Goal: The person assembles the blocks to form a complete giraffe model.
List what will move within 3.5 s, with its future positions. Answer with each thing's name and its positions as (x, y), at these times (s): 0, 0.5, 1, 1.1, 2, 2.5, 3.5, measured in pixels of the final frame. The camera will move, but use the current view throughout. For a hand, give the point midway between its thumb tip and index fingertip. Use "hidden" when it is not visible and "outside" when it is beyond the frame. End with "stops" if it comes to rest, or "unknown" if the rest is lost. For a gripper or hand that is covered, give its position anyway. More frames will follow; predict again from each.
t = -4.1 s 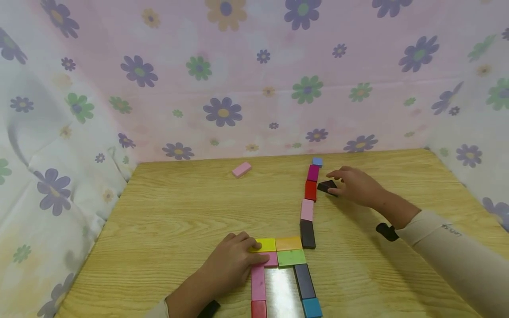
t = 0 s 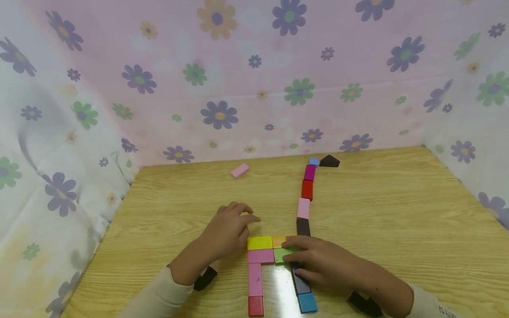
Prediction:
light pink rectangular block: (240, 170) (240, 170) (246, 170) (247, 170) (234, 186) (228, 215) (235, 251)
left hand: (257, 225) (248, 180) (250, 172) (251, 171) (244, 184) (234, 212) (239, 253)

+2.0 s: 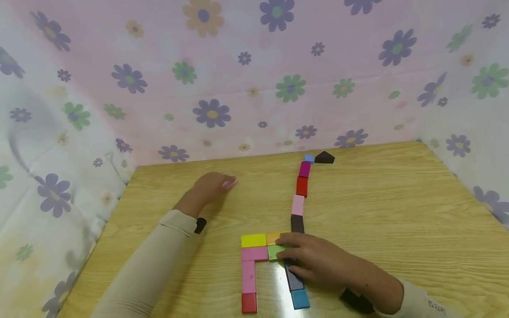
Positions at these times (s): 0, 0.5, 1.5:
light pink rectangular block: (229, 184) (222, 213) (229, 248)
left hand: (239, 182) (229, 210) (233, 251)

